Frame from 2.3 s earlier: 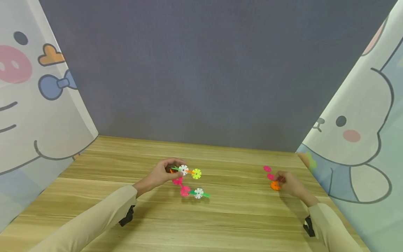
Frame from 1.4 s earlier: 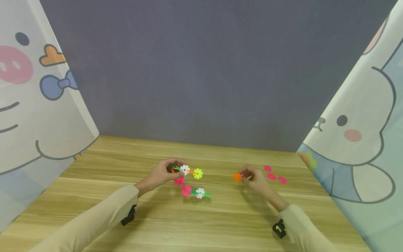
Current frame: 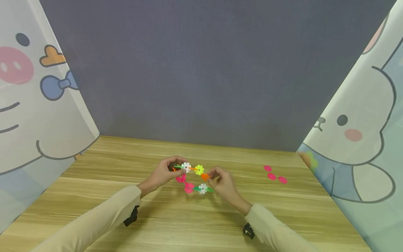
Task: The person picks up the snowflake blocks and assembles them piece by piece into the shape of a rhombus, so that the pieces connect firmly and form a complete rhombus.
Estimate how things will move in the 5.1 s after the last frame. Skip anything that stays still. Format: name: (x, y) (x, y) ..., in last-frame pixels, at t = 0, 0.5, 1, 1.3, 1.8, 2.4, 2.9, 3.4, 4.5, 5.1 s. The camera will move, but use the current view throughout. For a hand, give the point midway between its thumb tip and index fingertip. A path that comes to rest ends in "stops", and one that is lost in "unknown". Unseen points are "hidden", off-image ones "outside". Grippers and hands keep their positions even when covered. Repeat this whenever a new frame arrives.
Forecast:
left hand: (185, 169) (186, 170) (187, 171) (188, 171) (192, 171) stops
right hand: (206, 182) (207, 179) (209, 177) (209, 176) (208, 176) (205, 176) (204, 176) (202, 175) stops

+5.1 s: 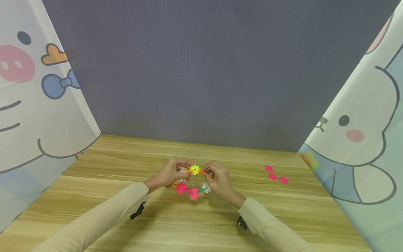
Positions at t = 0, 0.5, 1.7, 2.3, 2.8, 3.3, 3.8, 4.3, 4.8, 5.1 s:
right hand: (201, 176) (200, 175) (200, 174) (200, 175) (199, 175) (199, 176) (197, 175) (200, 172) (227, 173) (245, 174)

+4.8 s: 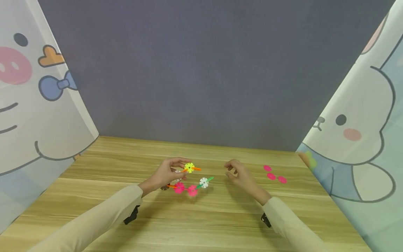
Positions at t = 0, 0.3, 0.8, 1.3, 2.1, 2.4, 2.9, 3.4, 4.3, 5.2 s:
pink snowflake block: (271, 176) (271, 176) (271, 176) (271, 176) (272, 176) (271, 176) (255, 172) (229, 174) (206, 173) (206, 173)
right hand: (226, 173) (244, 174) (266, 176) (274, 181) (277, 180) (277, 179) (259, 173) (231, 176) (207, 174) (207, 174)

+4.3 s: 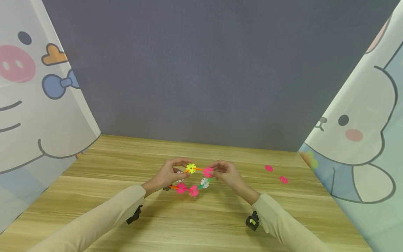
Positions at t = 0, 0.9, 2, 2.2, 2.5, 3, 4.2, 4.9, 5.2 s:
right hand: (209, 173) (208, 173) (207, 172) (208, 171) (219, 171) (250, 169) (272, 172) stops

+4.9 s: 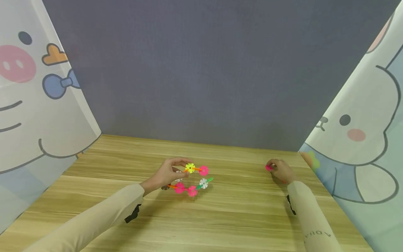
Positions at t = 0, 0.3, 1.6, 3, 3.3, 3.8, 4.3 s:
pink snowflake block: (269, 168) (270, 168) (256, 165) (215, 173) (213, 173) stops
right hand: (272, 171) (272, 171) (260, 167) (216, 176) stops

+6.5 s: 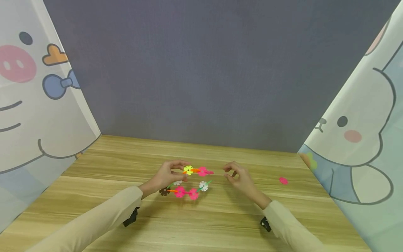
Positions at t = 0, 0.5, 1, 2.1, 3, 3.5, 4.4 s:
pink snowflake block: (283, 181) (283, 181) (283, 181) (282, 180) (277, 177) (252, 176) (221, 178)
right hand: (224, 175) (251, 178) (276, 181) (285, 184) (281, 177) (254, 177) (222, 179)

